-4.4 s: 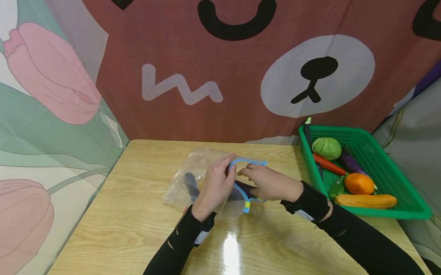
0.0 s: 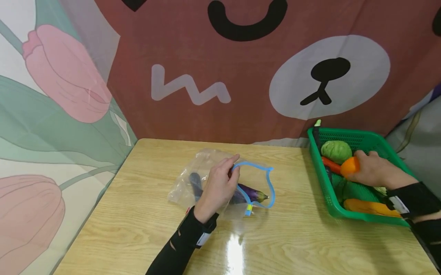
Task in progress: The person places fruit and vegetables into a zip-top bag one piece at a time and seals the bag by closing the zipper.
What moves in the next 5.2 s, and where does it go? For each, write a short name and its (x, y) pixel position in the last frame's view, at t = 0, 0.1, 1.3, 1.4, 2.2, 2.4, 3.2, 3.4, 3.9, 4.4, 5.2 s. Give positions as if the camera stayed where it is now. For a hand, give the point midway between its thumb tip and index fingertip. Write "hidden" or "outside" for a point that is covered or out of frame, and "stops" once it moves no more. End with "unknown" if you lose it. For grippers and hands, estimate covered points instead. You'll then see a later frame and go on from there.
clear zip-top bag with blue zipper: (217, 182) (218, 181) (219, 183) (219, 183) (216, 184) (216, 184) (215, 183) (217, 183) (218, 183) (247, 173) (253, 167)
orange: hidden (344, 163) (281, 182) (272, 185) (249, 194) (246, 195) (249, 191) stops
left hand: (241, 161) (242, 161) (246, 163) (246, 163) (245, 163) (246, 163) (243, 160) (243, 161) (242, 160) (232, 153) (229, 146)

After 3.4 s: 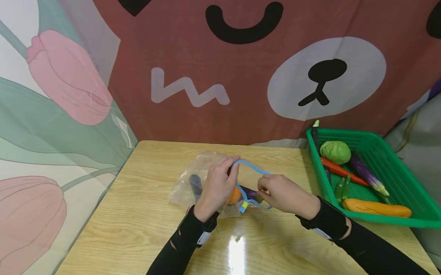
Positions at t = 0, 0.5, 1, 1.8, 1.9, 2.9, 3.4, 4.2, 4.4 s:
clear zip-top bag with blue zipper: (216, 183) (217, 183) (245, 173) (251, 166) (251, 167) (254, 166) stops
left hand: (242, 161) (241, 160) (231, 153) (228, 147) (229, 147) (231, 148) (233, 149) stops
right hand: (261, 196) (275, 201) (280, 169) (283, 154) (283, 155) (321, 166) (348, 163) (341, 154) (341, 153)

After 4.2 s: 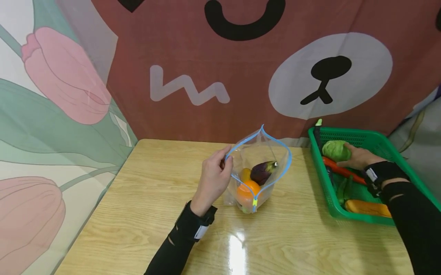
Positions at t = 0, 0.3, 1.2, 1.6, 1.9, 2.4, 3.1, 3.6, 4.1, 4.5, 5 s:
green cabbage: (336, 150) (336, 151) (336, 153) (337, 152) (340, 150) (337, 141) (319, 139) (276, 154) (251, 172) (248, 178) (247, 180)
right hand: (344, 154) (344, 153) (344, 155) (344, 152) (344, 146) (343, 137) (328, 141) (281, 161) (255, 170) (252, 176) (251, 173)

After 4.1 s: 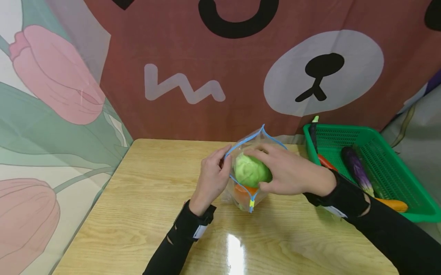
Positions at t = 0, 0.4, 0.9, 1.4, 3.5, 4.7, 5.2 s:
clear zip-top bag with blue zipper: (252, 168) (252, 168) (253, 169) (257, 172) (256, 181) (253, 185) (254, 187)
green cabbage: (252, 170) (249, 176) (247, 178) (236, 190) stops
green chili peppers: hidden hidden hidden hidden hidden (297, 169) (264, 187)
right hand: (253, 168) (251, 173) (249, 171) (277, 150) unknown

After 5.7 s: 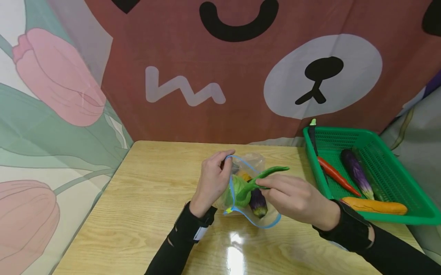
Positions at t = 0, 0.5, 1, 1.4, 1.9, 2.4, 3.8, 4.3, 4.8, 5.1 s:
right hand: (267, 195) (254, 193) (256, 197) (255, 200) (254, 194) (264, 196) unknown

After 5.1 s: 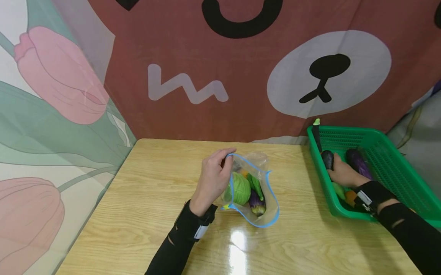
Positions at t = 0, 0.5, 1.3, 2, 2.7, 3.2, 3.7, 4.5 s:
dark stubby cucumber: (328, 160) (333, 154) (307, 170) (266, 195) (257, 191) (243, 172) (242, 166) hidden
right hand: (333, 160) (339, 156) (314, 176) (284, 204) (267, 198) (251, 184) (251, 177) (250, 185)

